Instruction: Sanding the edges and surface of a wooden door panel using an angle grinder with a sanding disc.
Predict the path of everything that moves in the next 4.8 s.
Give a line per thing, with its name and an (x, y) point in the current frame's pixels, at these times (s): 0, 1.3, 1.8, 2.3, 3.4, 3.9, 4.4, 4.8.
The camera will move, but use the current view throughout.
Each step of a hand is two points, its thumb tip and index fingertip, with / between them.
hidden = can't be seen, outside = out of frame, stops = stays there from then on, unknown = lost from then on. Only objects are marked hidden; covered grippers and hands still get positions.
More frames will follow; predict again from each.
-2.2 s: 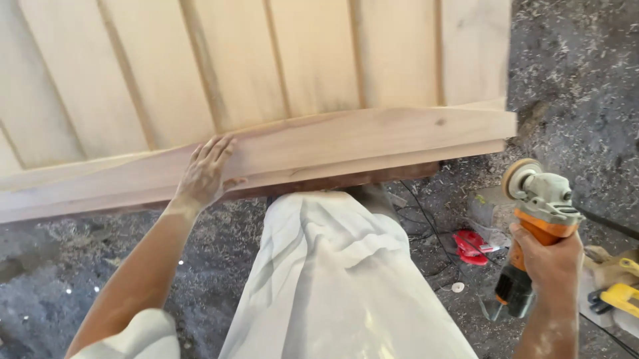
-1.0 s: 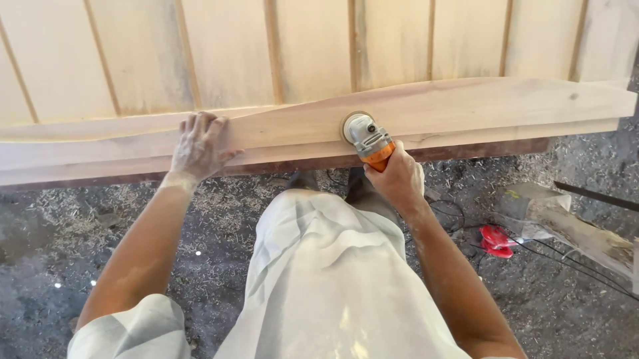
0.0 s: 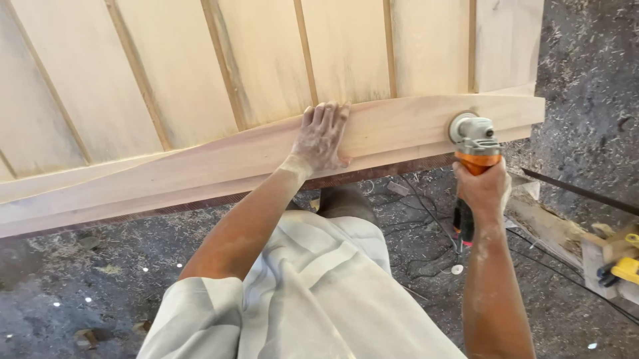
orange and grey angle grinder: (478, 158) (438, 251) (429, 232) (409, 225) (415, 153) (461, 142) (550, 121) (539, 109)
long curved wooden board: (160, 172) (238, 155) (231, 155) (210, 145) (249, 142) (203, 135) (207, 128) (202, 143)
left hand: (347, 161)/(345, 103) (299, 167)/(299, 125) (297, 162)/(295, 127) (304, 134)/(314, 109) (252, 133)/(201, 108) (353, 136)/(332, 84) (366, 132)/(349, 81) (352, 134)/(333, 93)
right hand: (456, 166)/(483, 158) (420, 244)/(436, 257) (411, 227)/(428, 236) (389, 219)/(408, 226) (399, 165)/(421, 154) (444, 153)/(466, 148) (525, 129)/(553, 128) (516, 117)/(544, 113)

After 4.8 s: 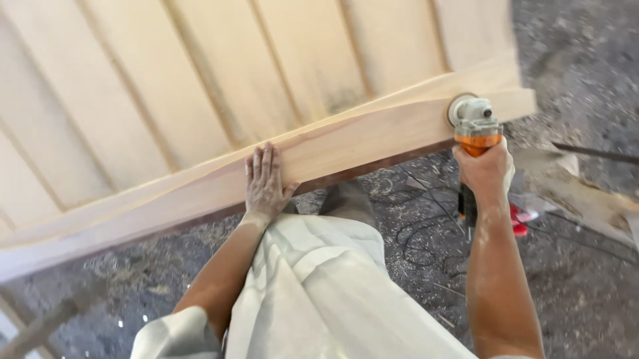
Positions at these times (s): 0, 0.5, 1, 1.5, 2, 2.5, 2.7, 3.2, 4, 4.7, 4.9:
orange and grey angle grinder: (478, 138) (328, 189) (172, 239) (130, 231) (91, 274) outside (9, 269) (85, 285) (179, 315) (158, 319) (121, 316)
long curved wooden board: (185, 194) (252, 177) (306, 166) (306, 166) (306, 166) (306, 166) (306, 166) (59, 257) (161, 236) (136, 237) (117, 242)
left hand: (298, 181)/(273, 148) (199, 206)/(162, 181) (57, 292)/(25, 294) (41, 335)/(16, 341) outside outside outside outside (37, 286)/(27, 263) (4, 265)/outside (0, 263)/outside
right hand: (455, 148)/(485, 140) (319, 203)/(342, 186) (172, 254)/(183, 232) (129, 252)/(143, 227) (83, 289)/(99, 262) outside (8, 287)/(18, 266) (71, 293)/(96, 284) (161, 324)/(187, 314) (140, 325)/(167, 313) (104, 327)/(131, 311)

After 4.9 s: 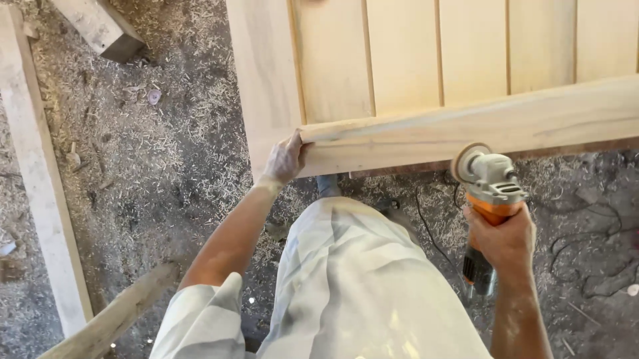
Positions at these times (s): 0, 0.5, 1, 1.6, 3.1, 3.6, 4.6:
orange and grey angle grinder: (495, 200) (364, 192) (317, 186) (356, 180) (433, 165) (507, 167) (389, 163)
long curved wooden board: (539, 116) (491, 137) (470, 136) (490, 123) (523, 117) (524, 117) (513, 101)
left hand: (309, 140)/(306, 133) (296, 158)/(295, 150) (303, 167)/(295, 153) (294, 160)/(287, 149) (255, 149)/(254, 146) (256, 152)/(250, 144) (310, 135)/(299, 148)
right hand: (467, 210)/(495, 200) (354, 210)/(375, 186) (312, 208)/(332, 182) (352, 202)/(370, 179) (423, 187)/(446, 165) (486, 190)/(516, 164) (394, 180)/(404, 153)

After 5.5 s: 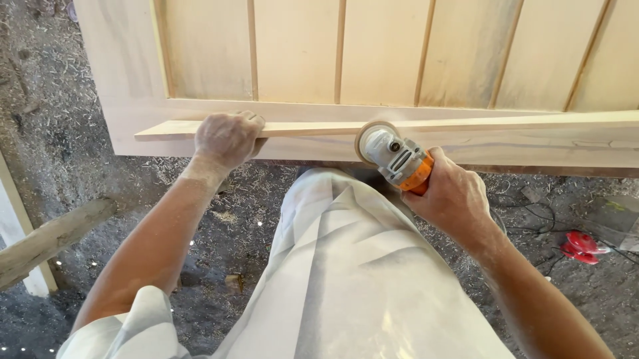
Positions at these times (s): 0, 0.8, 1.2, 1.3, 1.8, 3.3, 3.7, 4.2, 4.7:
orange and grey angle grinder: (410, 169) (440, 166) (470, 162) (476, 163) (505, 191) (497, 167) (520, 166) (576, 153) (581, 176)
long curved wooden board: (494, 124) (472, 123) (453, 121) (448, 118) (454, 140) (407, 126) (380, 120) (356, 114) (377, 141)
left hand: (267, 131)/(247, 133) (224, 134)/(213, 127) (203, 129)/(194, 121) (199, 127)/(189, 120) (346, 139)/(336, 148) (309, 128)/(292, 132) (279, 128)/(263, 126) (254, 126)/(246, 120) (401, 132)/(393, 137)
right hand: (404, 190)/(426, 168) (434, 188)/(456, 165) (459, 186)/(485, 163) (465, 189)/(492, 164) (491, 208)/(517, 186) (491, 191)/(516, 169) (507, 190)/(536, 163) (556, 175)/(591, 153) (563, 201)/(595, 177)

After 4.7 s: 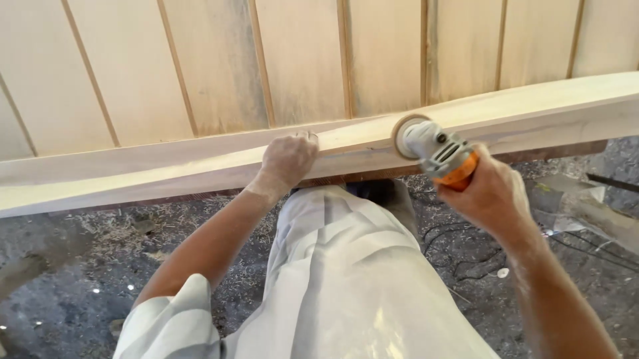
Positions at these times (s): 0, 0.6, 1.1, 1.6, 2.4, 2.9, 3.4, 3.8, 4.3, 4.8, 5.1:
orange and grey angle grinder: (452, 164) (420, 165) (452, 161) (473, 156) (523, 149) (479, 144) (521, 134) (554, 133) (595, 137) outside outside
long curved wooden board: (285, 153) (291, 147) (280, 143) (271, 141) (264, 140) (269, 135) (258, 136) (256, 135) (260, 140) (253, 138) (241, 144)
left hand: (305, 142)/(300, 147) (316, 133)/(302, 152) (290, 141)/(278, 151) (267, 150)/(259, 144) (341, 133)/(336, 131) (367, 110)/(354, 130) (343, 117)/(326, 129) (309, 129)/(302, 133) (280, 145)/(279, 135) (255, 151)/(255, 137) (244, 153)/(244, 140)
right hand: (442, 188)/(464, 163) (421, 192)/(435, 161) (446, 182)/(465, 156) (467, 179)/(487, 155) (514, 171)/(540, 146) (481, 168)/(496, 138) (516, 157)/(539, 129) (549, 157)/(572, 130) (583, 160)/(612, 135) (621, 152)/outside (638, 146)/outside

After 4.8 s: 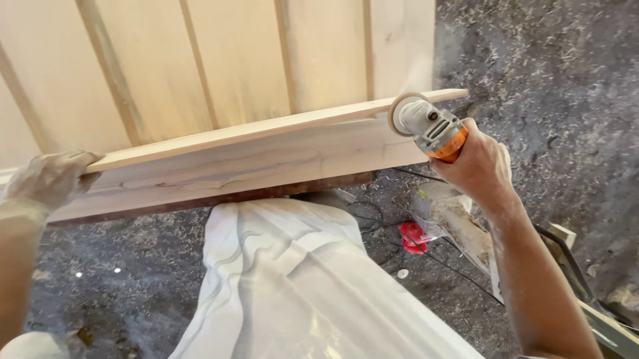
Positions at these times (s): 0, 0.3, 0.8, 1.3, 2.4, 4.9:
orange and grey angle grinder: (444, 138) (463, 137) (514, 148) (367, 161) (222, 184) (329, 198)
long curved wooden board: (95, 164) (84, 170) (67, 162) (66, 168) (76, 167) (128, 162)
left hand: (98, 177)/(100, 161) (89, 179)/(89, 165) (86, 166)/(88, 152) (89, 176)/(82, 161) (126, 146)/(114, 167) outside
right hand: (434, 162)/(456, 139) (451, 155)/(471, 134) (488, 157)/(513, 150) (348, 178)/(374, 155) (224, 207)/(233, 178) (279, 216)/(294, 199)

